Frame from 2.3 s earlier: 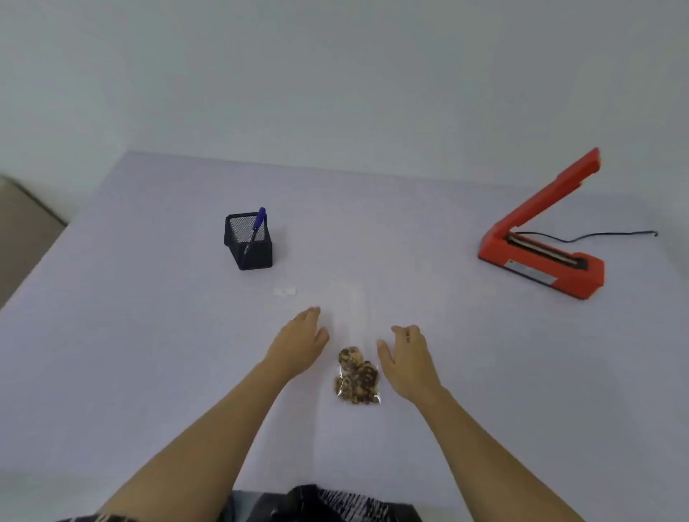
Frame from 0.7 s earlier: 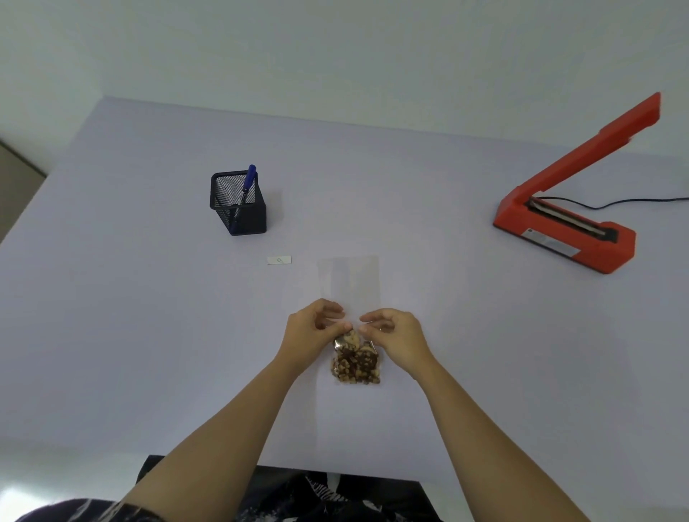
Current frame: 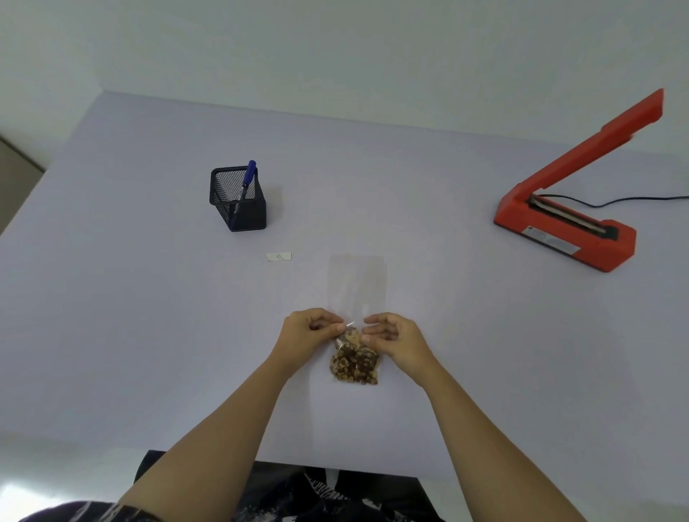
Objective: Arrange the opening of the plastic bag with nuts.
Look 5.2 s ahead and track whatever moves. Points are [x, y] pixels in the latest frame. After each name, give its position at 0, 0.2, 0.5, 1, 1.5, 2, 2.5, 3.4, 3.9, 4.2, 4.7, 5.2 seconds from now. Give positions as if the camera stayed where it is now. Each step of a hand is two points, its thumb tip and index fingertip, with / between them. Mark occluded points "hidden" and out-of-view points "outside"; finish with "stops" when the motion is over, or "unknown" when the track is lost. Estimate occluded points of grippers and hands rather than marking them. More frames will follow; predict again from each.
left hand: [344, 328]/[342, 326] [344, 329]/[342, 329] [343, 327]/[346, 317] [344, 319]/[347, 309] [345, 322]/[341, 305] [344, 321]/[350, 309] [351, 322]/[355, 273] [351, 321]/[355, 289] [354, 322]/[353, 270] [346, 326]/[353, 308] [350, 322]/[356, 292] [352, 322]/[354, 272]
right hand: [360, 339]/[363, 324] [364, 333]/[363, 325] [361, 329]/[362, 317] [366, 323]/[367, 310] [370, 325]/[371, 307] [369, 316]/[367, 309] [367, 317]/[371, 276] [372, 319]/[364, 297] [369, 319]/[377, 278] [372, 318]/[370, 308] [370, 317]/[369, 291] [368, 318]/[378, 273]

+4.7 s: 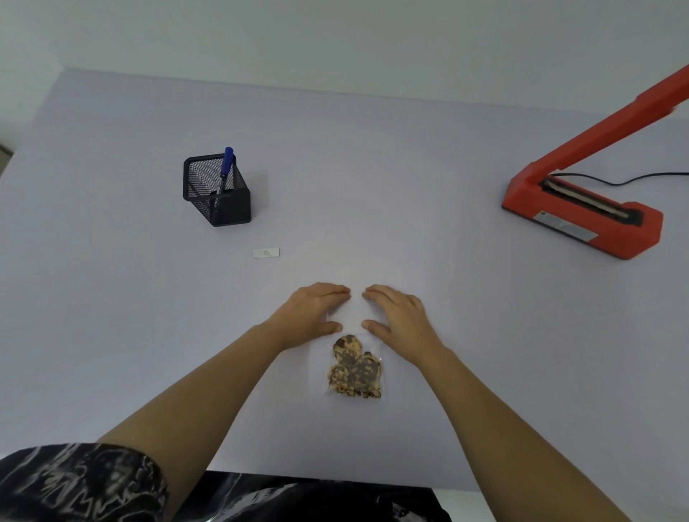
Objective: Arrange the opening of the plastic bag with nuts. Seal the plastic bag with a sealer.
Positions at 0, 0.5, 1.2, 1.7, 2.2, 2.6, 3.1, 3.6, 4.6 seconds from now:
clear plastic bag of nuts: [354, 340] [354, 341] [360, 355] [360, 355] [360, 355] [360, 355] [360, 355] [360, 355] [382, 338]
red heat sealer: [582, 210] [582, 210] [582, 210] [582, 210] [580, 212] [560, 249] [561, 282] stops
left hand: [342, 323]/[349, 290] [345, 323]/[347, 268] [331, 267]/[348, 245] [450, 230]/[454, 206] [527, 211]/[516, 180] [500, 243]/[504, 218] [478, 267]/[476, 232] [327, 295]/[311, 277] [374, 292]/[377, 298]
right hand: [364, 317]/[363, 289] [362, 318]/[372, 269] [373, 287]/[388, 254] [510, 255]/[547, 234] [602, 255]/[660, 237] [589, 301]/[634, 275] [582, 340]/[634, 318] [395, 313]/[399, 288] [453, 306]/[462, 283]

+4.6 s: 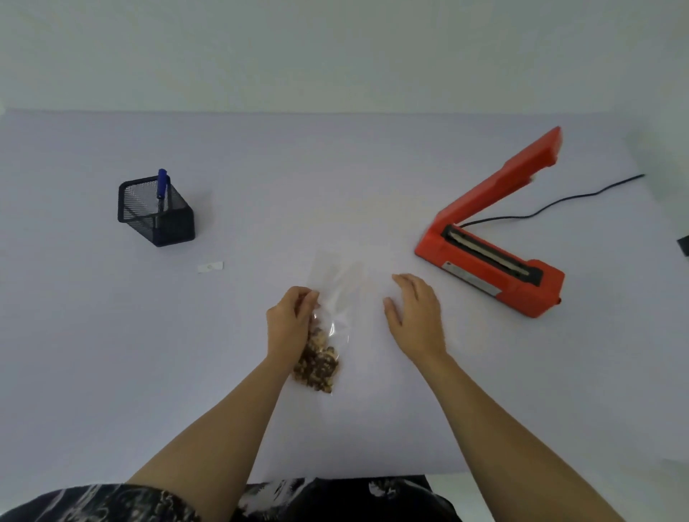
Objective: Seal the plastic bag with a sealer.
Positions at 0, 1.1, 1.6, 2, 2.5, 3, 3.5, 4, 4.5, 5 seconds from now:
clear plastic bag of nuts: [325, 336] [465, 316] [464, 318] [463, 317] [466, 318] [465, 319] [464, 319] stops
red heat sealer: [488, 266] [488, 266] [488, 266] [488, 266] [488, 266] [511, 260] [494, 259] [477, 261] stops
left hand: [311, 293]/[316, 298] [458, 270]/[464, 289] [456, 275]/[459, 287] [457, 270]/[460, 284] [462, 273]/[465, 287] [461, 272]/[464, 287] [460, 273]/[463, 287] stops
right hand: [389, 298]/[397, 276] [548, 299]/[558, 275] [546, 294]/[556, 275] [550, 293]/[555, 275] [589, 247]/[598, 224] [544, 146]/[513, 132] [577, 217]/[551, 206] [555, 256]/[541, 246] stops

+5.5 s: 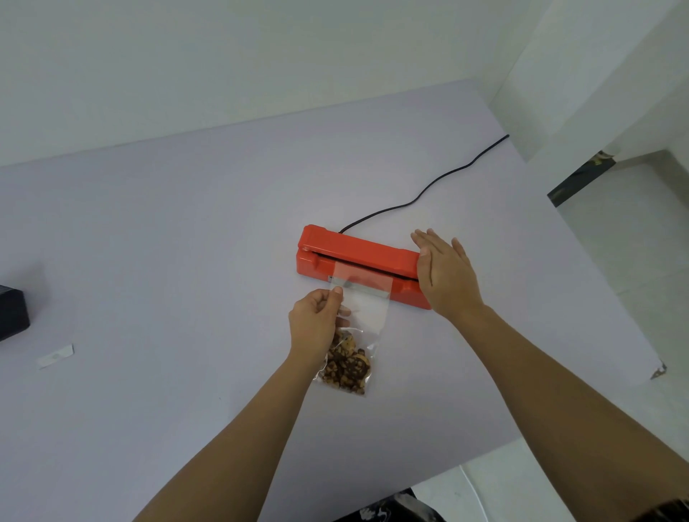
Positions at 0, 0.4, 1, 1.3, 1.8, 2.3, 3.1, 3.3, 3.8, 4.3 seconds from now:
clear plastic bag of nuts: [353, 335] [352, 335] [352, 333] [348, 332] [352, 324] [361, 311] [370, 312] [373, 308] [364, 306] [226, 379]
red heat sealer: [364, 264] [363, 263] [369, 265] [367, 267] [366, 266] [364, 265] [362, 263] [361, 263] [364, 262] [381, 247]
left hand: [338, 290]/[345, 303] [338, 290]/[343, 305] [338, 288]/[344, 305] [336, 289]/[342, 301] [343, 275]/[342, 291] [336, 263]/[337, 259] [353, 262]/[355, 255] [356, 263]/[359, 256] [335, 267]/[336, 265] [164, 344]/[175, 354]
right hand: [427, 250]/[416, 233] [425, 248]/[415, 230] [397, 218]/[421, 170] [299, 174]/[313, 103] [400, 298]/[424, 244] [402, 297]/[427, 246] [402, 296]/[430, 244] [401, 296]/[430, 244] [401, 293]/[438, 238] [240, 421]/[237, 402]

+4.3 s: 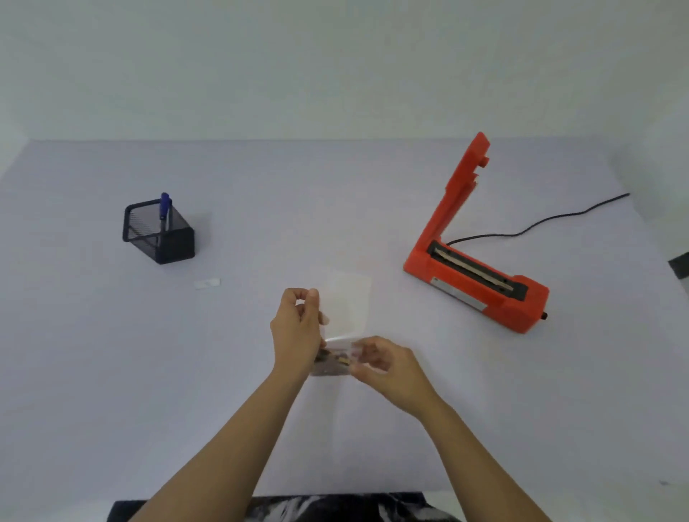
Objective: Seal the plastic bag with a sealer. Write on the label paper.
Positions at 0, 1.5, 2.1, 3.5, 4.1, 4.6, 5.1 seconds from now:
clear plastic bag of nuts: [340, 334] [276, 321] stops
blue marker pen: [164, 213] [164, 213] [146, 187] [250, 200] [237, 264] [228, 272] [226, 278]
small blue pen cap: hidden hidden [145, 220] [156, 297] [147, 306] [139, 313] [139, 313]
left hand: [311, 287]/[313, 299] [118, 218]/[120, 221] [119, 215]/[120, 217] [143, 297]/[145, 297] [145, 302]/[147, 292] [188, 300]/[196, 286] [199, 300]/[198, 292]
right hand: [349, 369]/[349, 353] [180, 196]/[186, 192] [152, 144]/[156, 143] [245, 183]/[233, 209] [211, 248]/[211, 264] [197, 256]/[209, 277] [194, 260]/[205, 279]

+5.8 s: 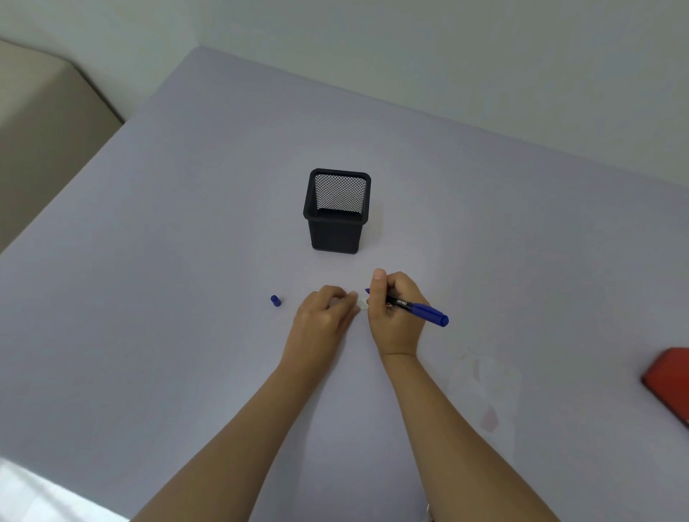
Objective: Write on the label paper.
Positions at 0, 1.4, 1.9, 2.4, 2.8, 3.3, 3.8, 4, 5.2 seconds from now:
blue marker pen: [408, 307] [403, 304] [399, 299] [395, 299] [397, 299] [395, 297] [394, 303] [393, 302] [378, 310]
small white label paper: [362, 301] [354, 291] [353, 298] [350, 299] stops
left hand: [356, 307]/[350, 299] [349, 298]/[341, 270] [346, 299]/[343, 293] [343, 300]/[344, 293] [341, 299]/[338, 294] [341, 302]/[340, 299] stops
right hand: [381, 270]/[377, 293] [373, 272]/[370, 294] [367, 273]/[364, 297] [361, 273]/[360, 296] [364, 274]/[361, 296] stops

